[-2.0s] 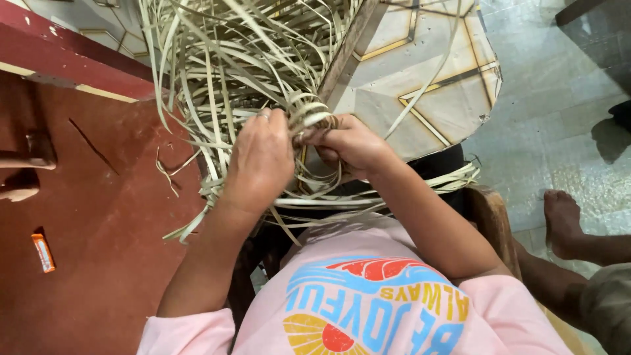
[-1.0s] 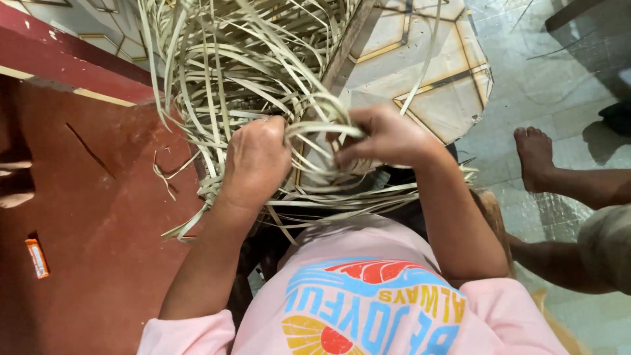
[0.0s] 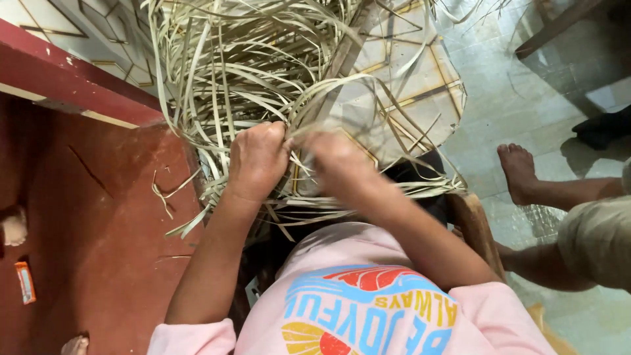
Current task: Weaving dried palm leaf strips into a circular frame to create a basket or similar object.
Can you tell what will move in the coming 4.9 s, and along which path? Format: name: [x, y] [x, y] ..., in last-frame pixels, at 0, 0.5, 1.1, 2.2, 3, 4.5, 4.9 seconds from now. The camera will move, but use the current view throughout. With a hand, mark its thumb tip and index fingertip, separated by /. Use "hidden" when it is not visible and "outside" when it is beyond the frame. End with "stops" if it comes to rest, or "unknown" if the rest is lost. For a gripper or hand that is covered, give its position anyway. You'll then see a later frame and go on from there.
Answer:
bunch of dried palm leaf strips: [330, 89] [388, 104] hidden hidden hidden hidden hidden
left hand: [291, 142]/[281, 147] [291, 143]/[277, 147] [232, 61]/[225, 64] [249, 164]/[246, 168] [202, 175]/[215, 145] [278, 160]/[287, 134] [308, 151]/[305, 150]
right hand: [322, 158]/[308, 147] [374, 141]/[357, 133] [297, 168]/[296, 165] [278, 155]/[267, 113] [268, 123]/[265, 106] [291, 146]/[292, 144] [308, 149]/[296, 144]

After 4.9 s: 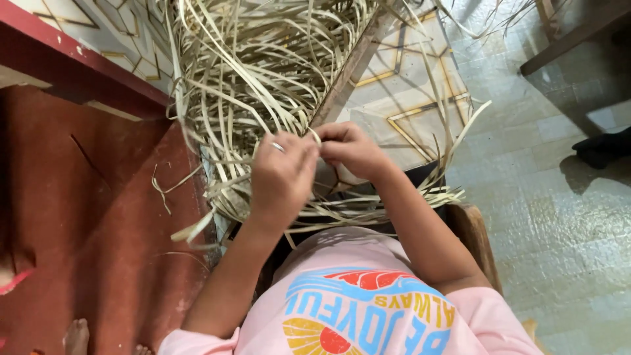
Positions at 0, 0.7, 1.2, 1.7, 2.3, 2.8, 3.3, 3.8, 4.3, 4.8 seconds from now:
dried palm leaf strip: [311, 136] [226, 147] [198, 101] hidden hidden hidden hidden hidden hidden hidden
long dried palm leaf strip: hidden hidden hidden hidden hidden [310, 104] [413, 191] [232, 310] [234, 327] [264, 268]
left hand: [316, 153]/[314, 152] [139, 155]/[145, 158] [218, 158]/[218, 166] [270, 157]/[278, 152] unknown
right hand: [315, 151]/[304, 146] [339, 133]/[331, 106] [283, 151]/[291, 146] [287, 154]/[287, 153] [288, 159]/[286, 157] [305, 109]/[329, 134] [388, 21]/[377, 29] [300, 102]/[295, 92] [337, 109]/[347, 116] [380, 18]/[388, 40]

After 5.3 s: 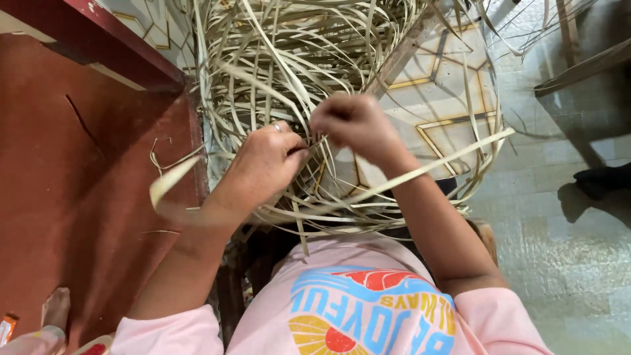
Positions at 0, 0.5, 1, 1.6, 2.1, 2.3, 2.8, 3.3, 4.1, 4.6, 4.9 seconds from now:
long dried palm leaf strip: [330, 204] [295, 100] [320, 58] [313, 66] [342, 103] hidden hidden hidden hidden hidden hidden
bunch of dried palm leaf strips: hidden hidden hidden hidden hidden hidden hidden hidden [361, 107] [351, 122] [345, 124]
left hand: [303, 148]/[304, 151] [302, 153]/[300, 152] [305, 152]/[298, 160] [308, 147]/[306, 148] [306, 140]/[307, 150] [310, 141]/[305, 150] [277, 141]/[291, 141] [304, 147]/[311, 152] [313, 147]/[311, 143] [318, 144]/[311, 148] [314, 138]/[312, 147]
right hand: [319, 121]/[318, 118] [320, 144]/[311, 142] [320, 22]/[330, 31] [311, 133]/[314, 124] [327, 191]/[333, 187] [360, 190]/[373, 185] [312, 173]/[323, 174] [341, 140]/[339, 143] [336, 149]/[339, 145] [332, 162]/[330, 157] [328, 156]/[327, 156]

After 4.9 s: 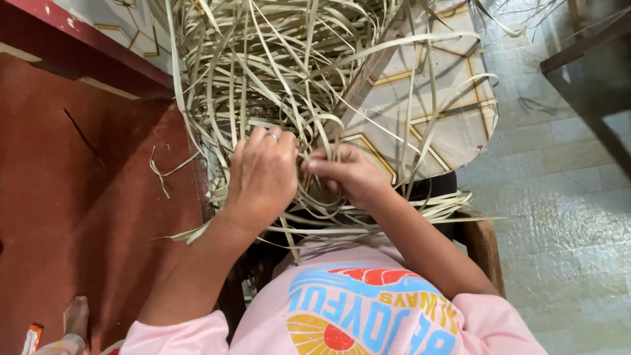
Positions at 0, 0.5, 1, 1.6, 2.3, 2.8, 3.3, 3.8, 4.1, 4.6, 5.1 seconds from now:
bunch of dried palm leaf strips: [325, 128] [349, 96] [329, 97] [378, 121] [341, 117] [339, 118] [344, 146] [341, 135] [346, 129] [361, 94] [357, 94]
left hand: [292, 146]/[292, 155] [300, 150]/[298, 137] [298, 155]/[297, 148] [306, 146]/[304, 149] [306, 150]/[305, 148] [307, 145]/[312, 139] [313, 145]/[310, 148] [308, 142]/[311, 144] [302, 137]/[307, 135] [305, 146]/[313, 139] [312, 140]/[314, 136]
right hand: [309, 163]/[310, 162] [321, 128]/[323, 119] [310, 132]/[311, 120] [339, 161]/[349, 150] [329, 134]/[331, 133] [316, 140]/[322, 137] [326, 182]/[330, 168] [319, 165]/[321, 158] [330, 151]/[333, 153] [354, 132]/[365, 117] [330, 122]/[338, 113]

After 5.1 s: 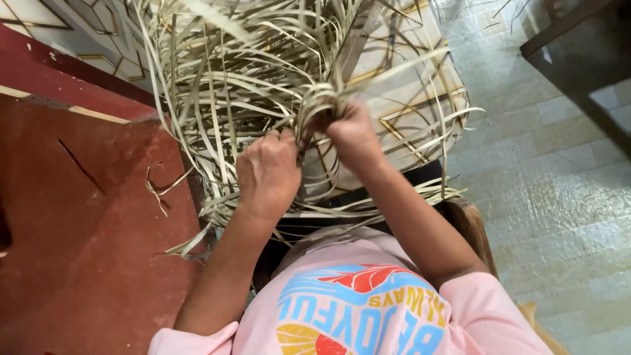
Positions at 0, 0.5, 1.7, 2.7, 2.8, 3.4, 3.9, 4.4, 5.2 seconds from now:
bunch of dried palm leaf strips: [323, 99] [362, 127] [384, 97] [562, 86] [495, 55] hidden hidden hidden hidden
left hand: [286, 147]/[288, 143] [290, 151]/[287, 151] [299, 136]/[303, 133] [299, 58]/[308, 67] [152, 25]/[148, 37] [301, 155]/[300, 156] [192, 16]/[188, 34] [267, 161]/[261, 163] [242, 176]/[268, 167]
right hand: [300, 128]/[306, 118] [368, 177]/[368, 138] [327, 138]/[331, 88] outside unknown

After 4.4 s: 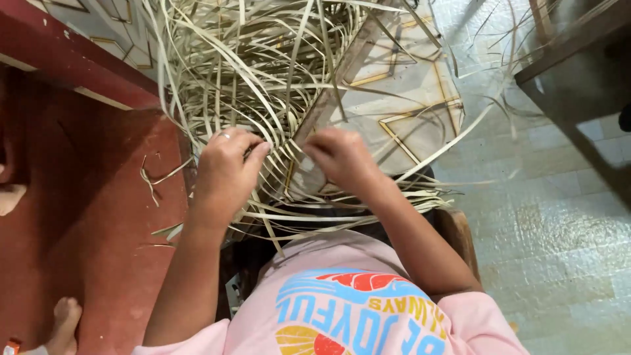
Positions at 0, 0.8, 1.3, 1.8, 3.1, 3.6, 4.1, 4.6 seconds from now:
dried palm leaf strip: hidden hidden hidden hidden [285, 148] [285, 113] [484, 139] [96, 181]
left hand: [267, 142]/[261, 144] [241, 155]/[267, 150] [256, 164]/[266, 157] [265, 165]/[261, 165] [308, 199]/[316, 198] [291, 169]/[297, 165] [302, 220]/[309, 213] [29, 202]/outside
right hand: [300, 151]/[302, 149] [287, 150]/[281, 144] [280, 140]/[276, 138] [284, 145]/[279, 139] [281, 129]/[280, 138] [281, 117]/[288, 119] outside [283, 147]/[279, 137]

